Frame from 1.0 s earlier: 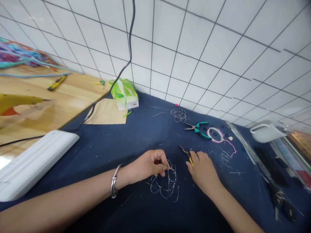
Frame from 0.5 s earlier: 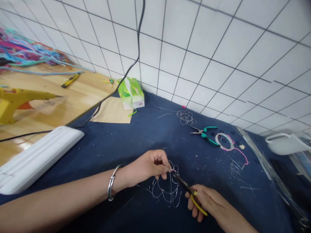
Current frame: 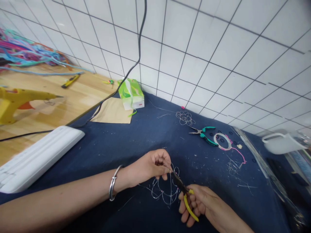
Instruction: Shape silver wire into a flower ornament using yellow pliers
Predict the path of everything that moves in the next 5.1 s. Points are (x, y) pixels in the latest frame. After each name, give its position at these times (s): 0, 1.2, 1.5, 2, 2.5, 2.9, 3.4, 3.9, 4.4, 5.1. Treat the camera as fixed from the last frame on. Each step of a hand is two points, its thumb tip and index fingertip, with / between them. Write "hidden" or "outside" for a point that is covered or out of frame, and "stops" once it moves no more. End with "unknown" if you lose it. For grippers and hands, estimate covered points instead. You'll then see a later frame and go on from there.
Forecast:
yellow-handled pliers: (186, 192) (185, 195) (186, 193) (182, 200) (183, 196) (183, 195) (183, 195) (183, 195) (183, 198) (181, 201)
silver wire flower: (165, 185) (161, 190) (161, 189) (162, 189) (161, 186) (161, 186) (160, 188) (159, 186) (159, 188) (156, 189)
left hand: (171, 169)/(170, 166) (170, 176)/(169, 171) (169, 174)/(169, 168) (169, 173)/(170, 168) (168, 171)/(169, 166) (168, 171)/(169, 168) (167, 173)/(168, 169) (166, 172)/(167, 168) (166, 176)/(168, 170) (166, 180)/(167, 174)
right hand: (193, 186)/(181, 197) (190, 188)/(181, 200) (192, 188)/(183, 201) (188, 199)/(180, 212) (190, 193)/(179, 202) (191, 191)/(179, 201) (189, 191)/(179, 202) (189, 191)/(182, 205) (189, 191)/(179, 205) (185, 197)/(181, 211)

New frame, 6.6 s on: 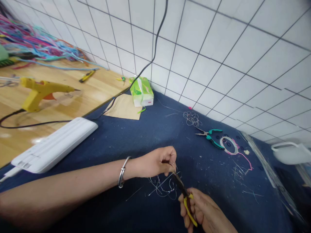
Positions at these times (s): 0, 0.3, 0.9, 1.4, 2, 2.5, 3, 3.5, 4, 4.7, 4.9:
left hand: (175, 169)/(174, 164) (175, 168)/(174, 163) (175, 169)/(174, 163) (176, 168)/(173, 162) (178, 165)/(173, 159) (176, 168)/(173, 161) (175, 170)/(173, 163) (175, 173)/(172, 165) (178, 167)/(175, 164) (178, 178)/(175, 163) (177, 176)/(175, 161)
right hand: (193, 191)/(181, 199) (193, 190)/(181, 199) (193, 190)/(181, 198) (193, 193)/(181, 200) (193, 194)/(179, 198) (194, 193)/(181, 199) (194, 194)/(180, 203) (194, 194)/(180, 205) (190, 198)/(181, 201) (190, 194)/(182, 196) (194, 193)/(183, 195)

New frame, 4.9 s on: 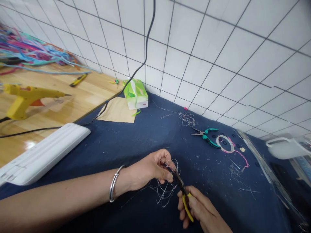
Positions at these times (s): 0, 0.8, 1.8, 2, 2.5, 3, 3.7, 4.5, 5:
yellow-handled pliers: (185, 193) (185, 194) (186, 194) (186, 195) (188, 195) (189, 194) (195, 174) (208, 182) (208, 182)
silver wire flower: (165, 184) (163, 186) (164, 188) (164, 188) (166, 186) (165, 183) (165, 184) (164, 188) (166, 175)
left hand: (173, 178)/(170, 163) (172, 179)/(171, 167) (173, 179)/(172, 168) (173, 181)/(173, 168) (175, 170)/(173, 170) (174, 173)/(171, 169) (173, 171)/(171, 167) (172, 172)/(173, 168) (171, 166)/(170, 161)
right hand: (189, 195)/(179, 198) (192, 190)/(181, 198) (189, 195)/(184, 204) (187, 199)/(184, 204) (188, 198)/(186, 205) (190, 195)/(189, 206) (191, 190)/(193, 179) (191, 195)/(188, 196) (195, 183)/(187, 176)

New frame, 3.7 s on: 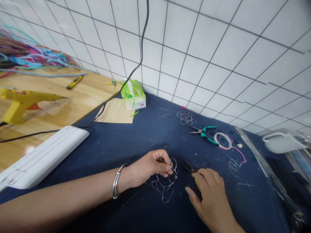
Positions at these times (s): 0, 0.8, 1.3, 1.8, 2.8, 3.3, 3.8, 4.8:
yellow-handled pliers: (193, 171) (215, 189) stops
silver wire flower: (164, 181) (163, 185) (165, 172) (168, 172) (170, 174) (170, 173) (169, 175) (168, 177)
left hand: (172, 168)/(170, 165) (171, 170)/(171, 166) (169, 163)/(168, 159) (174, 162)/(170, 160) (171, 164)/(169, 164) stops
right hand: (189, 186)/(192, 175) (189, 190)/(187, 192) (192, 179)/(185, 172) (183, 177)/(178, 173) (186, 178)/(182, 183) (184, 181)/(181, 181) (181, 183)/(178, 175) (188, 181)/(181, 175)

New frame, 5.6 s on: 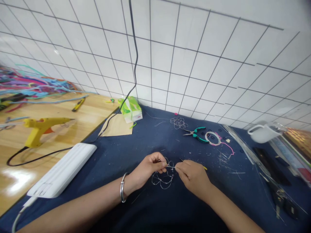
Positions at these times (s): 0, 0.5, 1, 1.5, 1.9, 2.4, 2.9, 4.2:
silver wire flower: (164, 174) (164, 171) (163, 172) (164, 171) (164, 171) (167, 169) stops
right hand: (179, 168)/(177, 170) (177, 170)/(174, 172) (175, 169)/(171, 174) (173, 172)/(170, 178) (170, 172)/(167, 178) (169, 174)/(165, 181) (166, 175)/(162, 185) (168, 175)/(162, 185)

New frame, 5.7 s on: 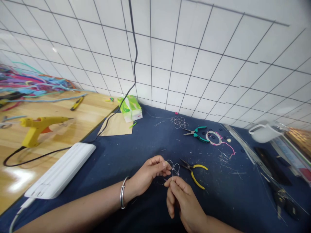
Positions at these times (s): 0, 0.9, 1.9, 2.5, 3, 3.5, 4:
left hand: (167, 163)/(167, 167) (170, 176)/(168, 167) (170, 170)/(173, 167) (166, 169)/(169, 170) (169, 168)/(168, 168) (168, 168)/(170, 169) (164, 164)/(169, 166)
right hand: (173, 180)/(167, 186) (176, 177)/(171, 182) (179, 173)/(173, 178) (179, 172)/(173, 178) (175, 178)/(169, 181) (171, 182)/(168, 182) (172, 180)/(168, 182)

